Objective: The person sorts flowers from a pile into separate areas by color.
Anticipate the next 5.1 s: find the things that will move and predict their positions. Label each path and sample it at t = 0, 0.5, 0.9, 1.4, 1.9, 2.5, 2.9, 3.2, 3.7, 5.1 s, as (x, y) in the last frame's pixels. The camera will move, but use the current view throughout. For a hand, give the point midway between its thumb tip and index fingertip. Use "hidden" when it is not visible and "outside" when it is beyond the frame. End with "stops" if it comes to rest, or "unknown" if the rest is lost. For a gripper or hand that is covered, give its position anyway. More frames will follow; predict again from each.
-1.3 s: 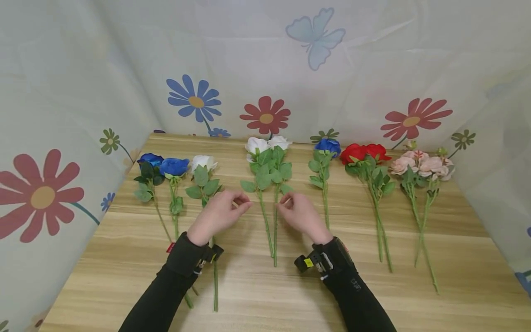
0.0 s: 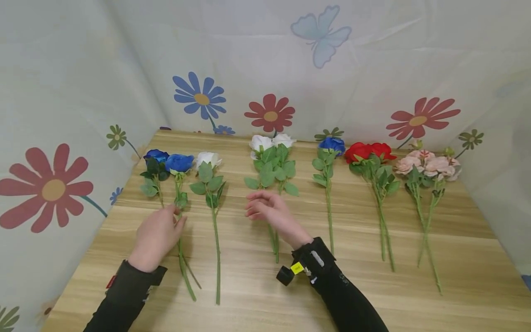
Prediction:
blue rose with light green leaves: (180, 207) (181, 206) (181, 207) (185, 205) (188, 204) (200, 188) (226, 173) (244, 163) (259, 166) (280, 173)
left hand: (190, 216) (192, 223) (190, 225) (193, 217) (199, 216) (211, 201) (235, 187) (254, 179) (266, 183) (264, 185)
right hand: (254, 200) (251, 203) (250, 205) (250, 206) (251, 206) (261, 200) (273, 194) (278, 192) (272, 203) (284, 215)

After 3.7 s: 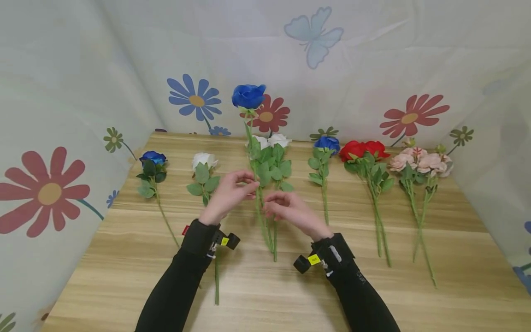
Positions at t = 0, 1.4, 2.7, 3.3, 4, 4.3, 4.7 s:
blue rose with light green leaves: (255, 166) (276, 172) (316, 187) stops
left hand: (262, 183) (261, 184) (246, 192) (244, 193) (245, 195) (240, 197) (230, 202)
right hand: (268, 202) (281, 214) (325, 216) (323, 211) (324, 209) (323, 208) (316, 199)

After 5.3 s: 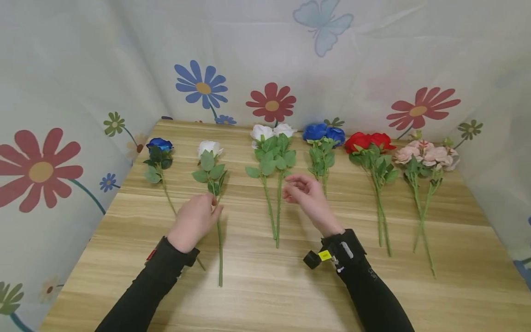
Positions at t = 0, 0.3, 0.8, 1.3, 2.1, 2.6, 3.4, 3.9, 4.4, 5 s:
white rose with green leaves: (216, 195) (216, 195) (215, 195) (216, 195) (219, 194) (224, 187) (247, 159) (256, 161) (262, 167) (277, 172)
left hand: (225, 205) (224, 208) (225, 212) (225, 216) (227, 215) (235, 204) (259, 177) (266, 176) (269, 176) (262, 173)
right hand: (289, 183) (283, 180) (277, 182) (276, 182) (275, 184) (278, 184) (277, 186) (266, 201) (271, 201) (282, 203)

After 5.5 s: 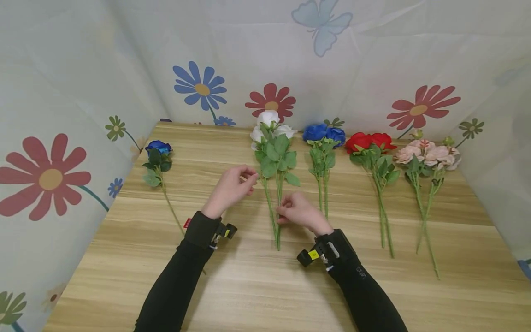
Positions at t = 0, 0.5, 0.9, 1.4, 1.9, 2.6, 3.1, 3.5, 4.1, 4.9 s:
blue rose with dark leaves: (165, 191) (165, 191) (165, 191) (165, 191) (165, 191) (165, 191) (165, 191) (165, 191) (166, 194) (181, 190)
left hand: (262, 176) (263, 176) (263, 176) (263, 177) (264, 177) (263, 178) (249, 182) (217, 194) (182, 210) (194, 211)
right hand: (281, 210) (284, 209) (284, 211) (284, 213) (286, 212) (283, 195) (282, 185) (268, 189) (251, 191) (258, 193)

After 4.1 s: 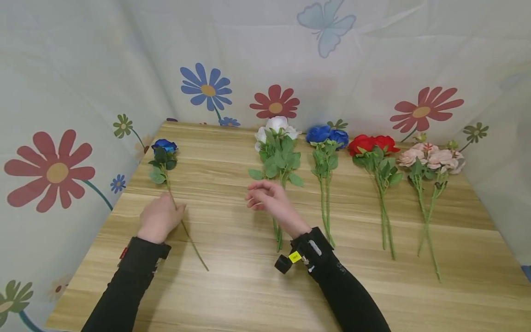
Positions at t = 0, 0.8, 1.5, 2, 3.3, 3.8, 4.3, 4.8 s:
blue rose with dark leaves: (170, 191) (186, 187) (204, 186) (208, 185) (253, 153) (261, 155) (264, 159) (270, 162)
left hand: (185, 207) (197, 209) (207, 206) (212, 204) (263, 175) (271, 176) (275, 177) (276, 176)
right hand: (254, 189) (260, 192) (265, 188) (269, 188) (287, 191) (275, 200) stops

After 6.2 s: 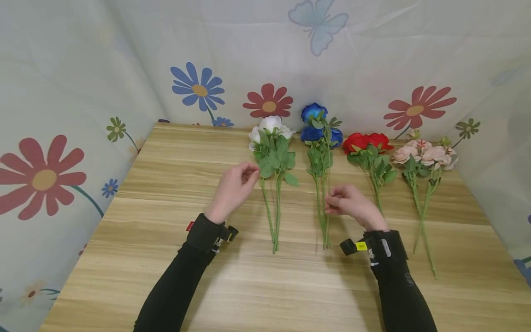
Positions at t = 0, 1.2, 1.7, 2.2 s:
blue rose with dark leaves: (324, 169) (324, 179) (323, 179) (324, 184)

